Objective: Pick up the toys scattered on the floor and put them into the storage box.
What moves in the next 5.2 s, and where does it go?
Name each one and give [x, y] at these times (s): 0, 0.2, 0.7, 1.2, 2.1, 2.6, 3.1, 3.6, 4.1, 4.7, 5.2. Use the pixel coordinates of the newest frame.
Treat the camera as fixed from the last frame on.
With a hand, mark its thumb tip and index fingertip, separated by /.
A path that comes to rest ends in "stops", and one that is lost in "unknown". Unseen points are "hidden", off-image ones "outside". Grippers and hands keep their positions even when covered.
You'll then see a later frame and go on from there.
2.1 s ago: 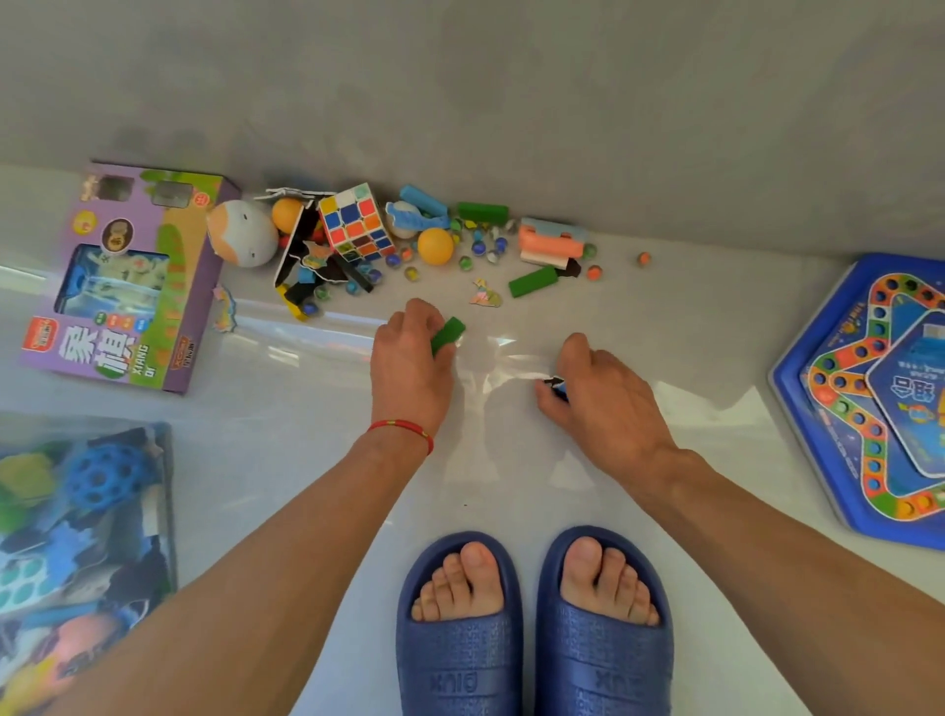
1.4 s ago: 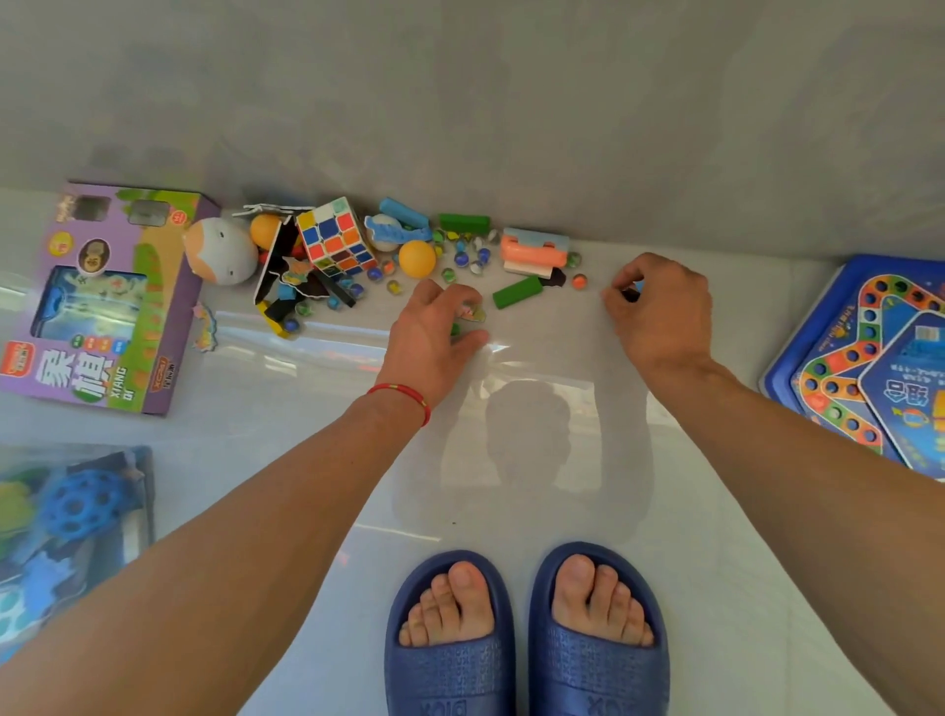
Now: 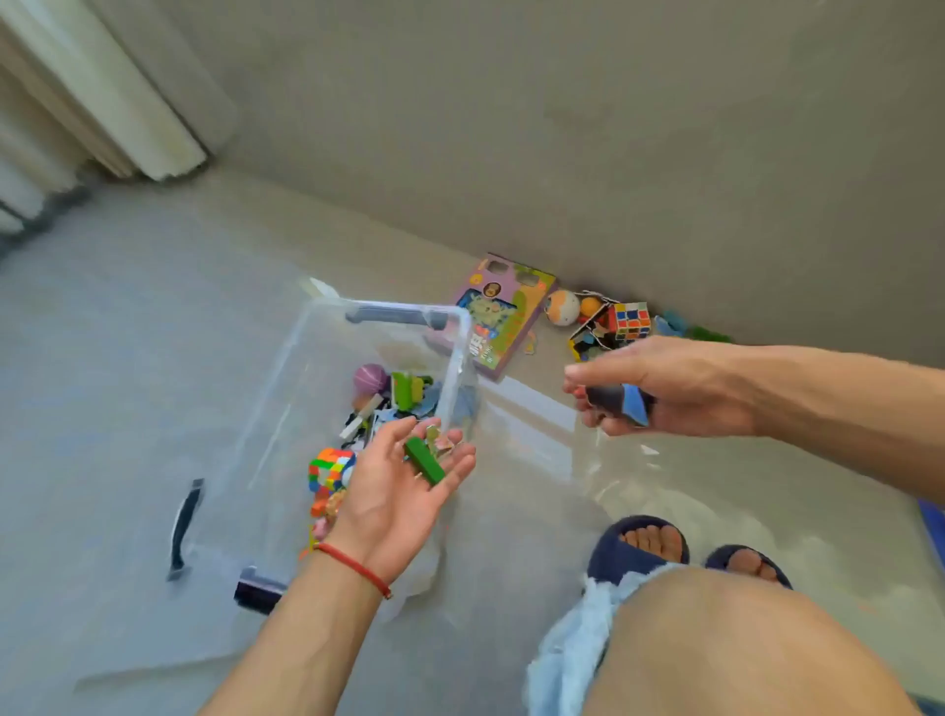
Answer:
green wooden block: [424, 459] [315, 484] hidden hidden hidden hidden hidden hidden hidden hidden hidden
black and blue flat cutout: [620, 402] [410, 385] hidden hidden hidden hidden hidden hidden hidden hidden hidden
green wooden block: [730, 381] [730, 381] [730, 381] [730, 381] [705, 427] [832, 491] [697, 401] [377, 458] hidden hidden hidden
pink, blue and white toy pieces: [745, 362] [745, 362] [745, 362] [745, 362] [710, 413] [876, 509] [731, 389] [371, 415] [371, 415] hidden hidden
white and orange toy ball: [561, 307] [561, 307] [561, 307] [561, 307] [561, 307] [561, 307] [561, 307] [561, 307] [561, 307] [544, 300] [358, 323]
white-edged Rubik's cube: [631, 322] [631, 322] [631, 322] [631, 322] [631, 322] [631, 322] [631, 322] [631, 322] [631, 322] [642, 306] [485, 301]
left hand: [424, 422]/[444, 426] [296, 442]/[336, 444] [465, 381]/[470, 363] [647, 383]/[646, 366] [700, 428]/[720, 383] [760, 491]/[780, 469] [612, 407]/[628, 398] [337, 430]/[344, 413] [566, 336]/[563, 311] [559, 310]/[544, 280] [444, 306]/[392, 266]
right hand: [565, 380]/[566, 399] [374, 352]/[393, 364] [725, 302]/[728, 334] [746, 391]/[762, 362] [706, 426]/[721, 398] [819, 475]/[849, 480] [708, 396]/[699, 370] [448, 319]/[467, 332] [667, 357]/[665, 334] [648, 317]/[644, 281] [521, 267]/[510, 290]

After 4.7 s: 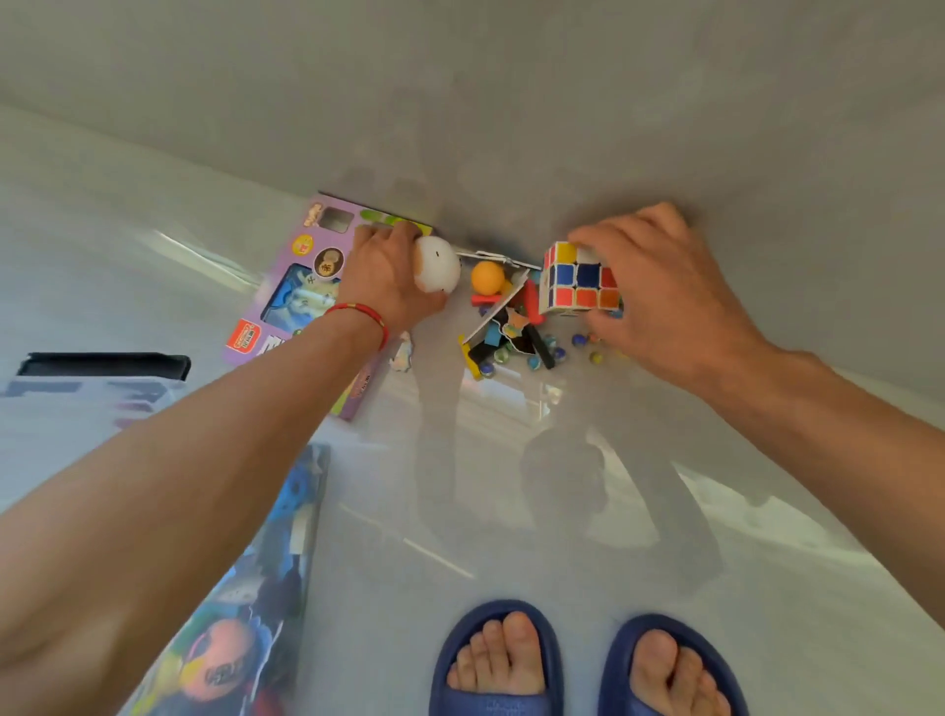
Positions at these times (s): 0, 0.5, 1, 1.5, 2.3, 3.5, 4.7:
white and orange toy ball: [433, 266] outside [45, 616] stops
white-edged Rubik's cube: [579, 279] [260, 335] [100, 550] stops
black and yellow toy pieces: [484, 328] [482, 339] [480, 350] [478, 361] [561, 247] outside hidden
orange ping-pong ball: [487, 278] [487, 278] [487, 278] [487, 278] [487, 278] hidden [466, 276]
left hand: [444, 297]/[415, 242] outside [113, 601]/[83, 492] [410, 374]/[411, 348] [441, 378]/[432, 351] outside [476, 294]/[461, 277]
right hand: [589, 313]/[577, 246] [115, 371]/[166, 406] [388, 410]/[368, 412] [475, 375]/[449, 340] [531, 260]/[527, 234] outside [496, 282]/[489, 259]

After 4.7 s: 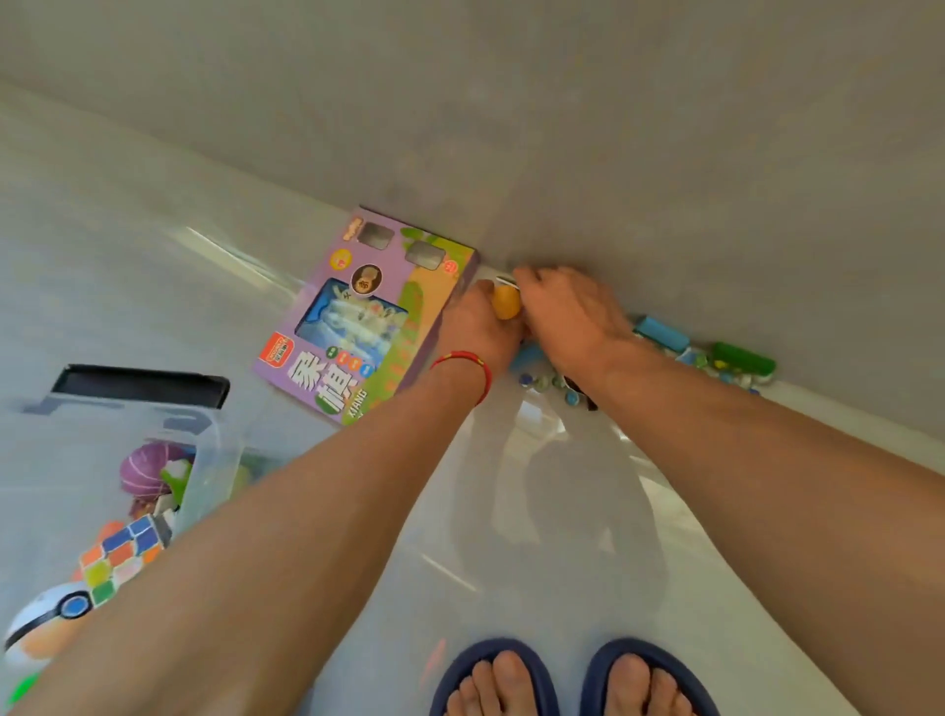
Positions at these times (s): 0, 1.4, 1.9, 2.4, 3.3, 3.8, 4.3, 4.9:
orange ping-pong ball: [506, 301] hidden hidden [513, 534] [535, 531] [462, 560] [123, 617] [263, 636]
light blue wooden block: [527, 356] [531, 361] [520, 372] [543, 484] [574, 481] [483, 492] [355, 555] [213, 626]
bunch of flat animal cutouts: hidden [562, 366] [613, 365] [767, 594] [910, 600] [657, 696] outside hidden
clear plastic storage box: [111, 539] [111, 539] [111, 539] [111, 539] [111, 539] [111, 539] [111, 539] [216, 538]
left hand: [518, 322]/[502, 302] [535, 378]/[521, 351] [517, 380]/[504, 364] [553, 516]/[570, 512] [606, 526]/[608, 518] [492, 594]/[504, 540] outside outside/[248, 658]
right hand: [540, 311]/[533, 286] [590, 379]/[582, 324] [607, 377]/[615, 353] [740, 589]/[731, 551] [900, 621]/[914, 597] [585, 650]/[556, 636] outside [482, 494]/[495, 512]

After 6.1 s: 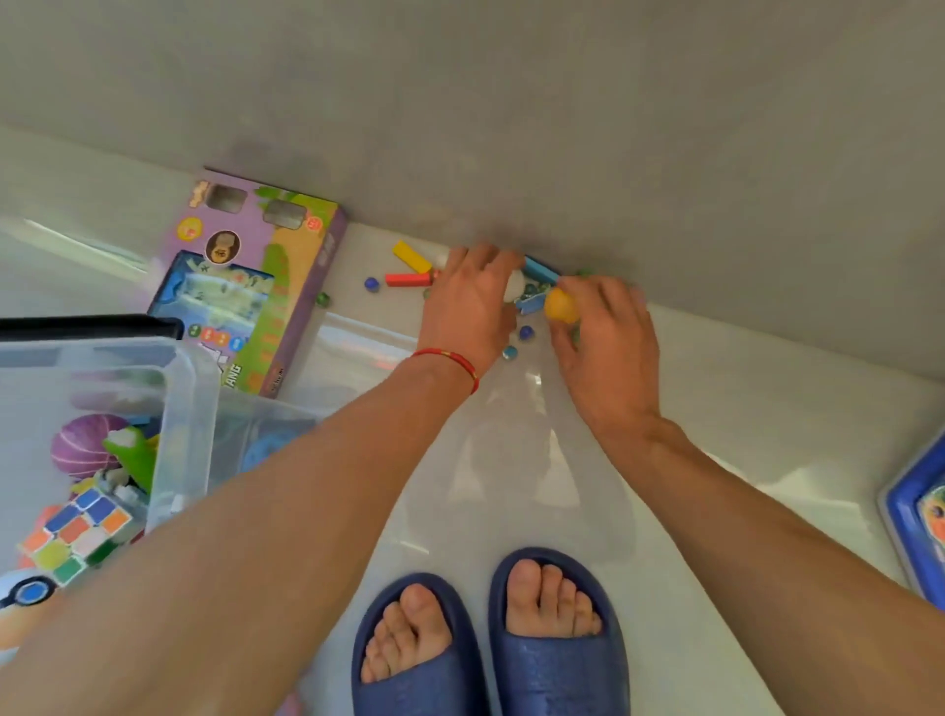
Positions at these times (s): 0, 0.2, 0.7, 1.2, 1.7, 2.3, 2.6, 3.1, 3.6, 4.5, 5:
orange ping-pong ball: [561, 306] [617, 336] [287, 358] hidden hidden hidden [218, 433] stops
white ping-pong ball: [512, 283] [513, 282] [91, 386] [196, 476] [263, 533] stops
handful of glass marbles: hidden hidden [496, 337] [496, 337] [496, 337] [510, 337] [501, 408] [495, 433] [342, 595] [162, 649] [73, 675]
left hand: [497, 309]/[512, 268] [504, 299]/[518, 269] [63, 386]/[34, 331] outside [475, 347]/[471, 297] [476, 328]/[483, 315] [489, 400]/[504, 397] [502, 403]/[532, 402] [359, 550]/[390, 531] outside [518, 432]/[522, 391]
right hand: [561, 325]/[561, 288] [624, 325]/[624, 316] [227, 393]/[241, 334] [176, 543]/[101, 498] [494, 349]/[527, 302] [513, 335]/[516, 331] [471, 397]/[470, 394] [603, 335]/[631, 332] [425, 455]/[405, 474] [325, 499]/[363, 487] [678, 406]/[703, 385]

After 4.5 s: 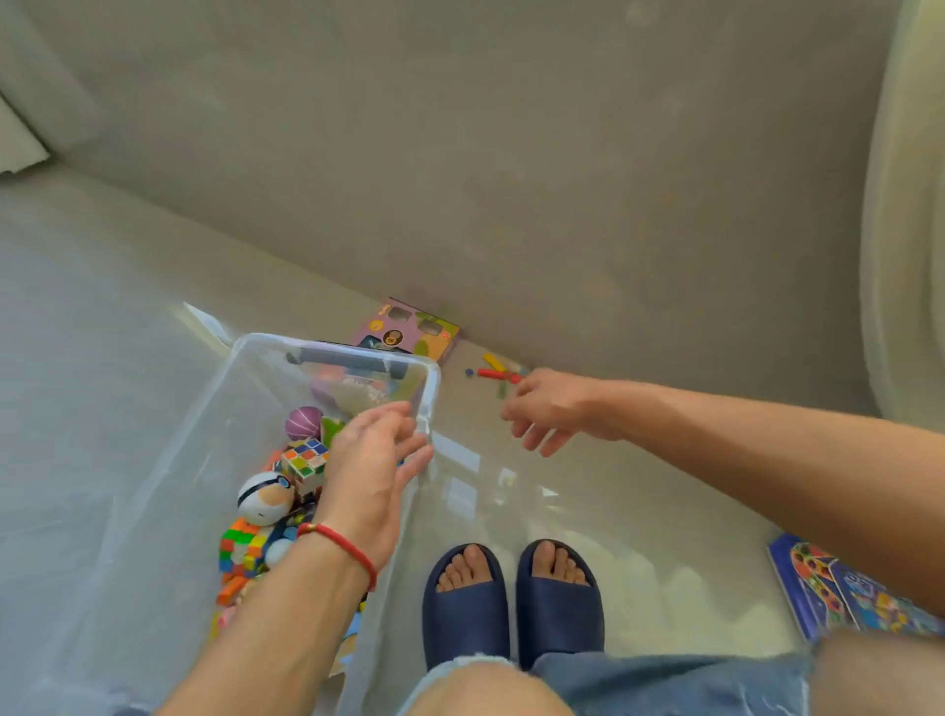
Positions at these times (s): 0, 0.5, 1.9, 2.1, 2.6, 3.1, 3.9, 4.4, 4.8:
handful of glass marbles: [393, 489] [343, 498] hidden hidden hidden hidden hidden hidden hidden
handful of glass marbles: hidden hidden [545, 459] [547, 459] [536, 471] [524, 513] [532, 506] [537, 506] [362, 459]
green wooden block: [614, 400] [614, 400] [609, 407] [613, 415] [619, 433] [619, 433] [619, 433] [621, 462] [433, 390]
left hand: [402, 421]/[411, 406] [556, 445]/[559, 428] [545, 438]/[560, 442] [548, 440]/[564, 446] [543, 456]/[553, 457] [527, 490]/[533, 496] [533, 480]/[538, 485] [534, 478]/[544, 487] [366, 428]/[389, 422]
right hand: [507, 408]/[510, 417] [643, 466]/[659, 460] [622, 434]/[622, 418] [619, 429]/[622, 420] [634, 447]/[638, 431] [588, 503]/[593, 489] [563, 447]/[562, 447] [618, 453]/[615, 452] [427, 364]/[421, 366]

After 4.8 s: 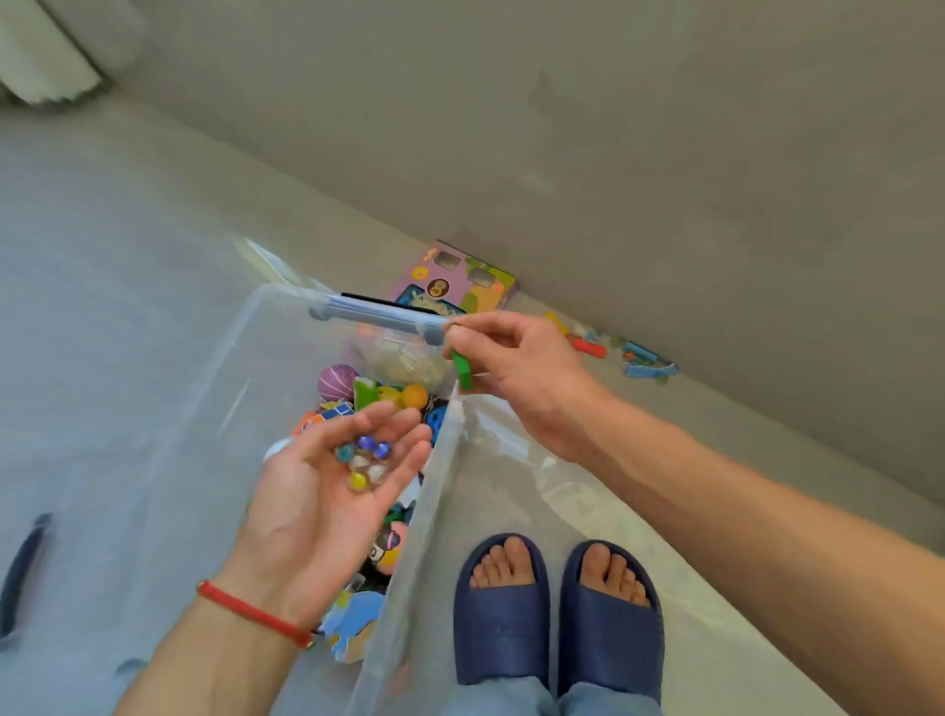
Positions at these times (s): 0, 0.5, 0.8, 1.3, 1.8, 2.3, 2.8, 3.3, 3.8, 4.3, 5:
green wooden block: [462, 369] hidden hidden hidden hidden hidden hidden hidden [393, 472] stops
red wooden block: [548, 334] [548, 334] hidden hidden hidden hidden hidden hidden [631, 433] [340, 519] hidden
left hand: [369, 420]/[401, 411] [395, 379]/[408, 344] [545, 311]/[555, 301] [497, 324]/[503, 307] [494, 326]/[494, 318] [528, 319]/[539, 316] [569, 350]/[536, 330] [541, 357]/[545, 349] [565, 449]/[565, 438] [261, 555]/[272, 544] [578, 384]/[577, 365]
right hand: [454, 336]/[448, 336] [580, 320]/[568, 326] [586, 363]/[578, 344] [549, 332]/[545, 324] [534, 336]/[522, 319] [606, 351]/[601, 373] [593, 369]/[599, 376] [611, 402]/[602, 402] [610, 400]/[584, 400] [323, 453]/[354, 455] [670, 380]/[667, 373]

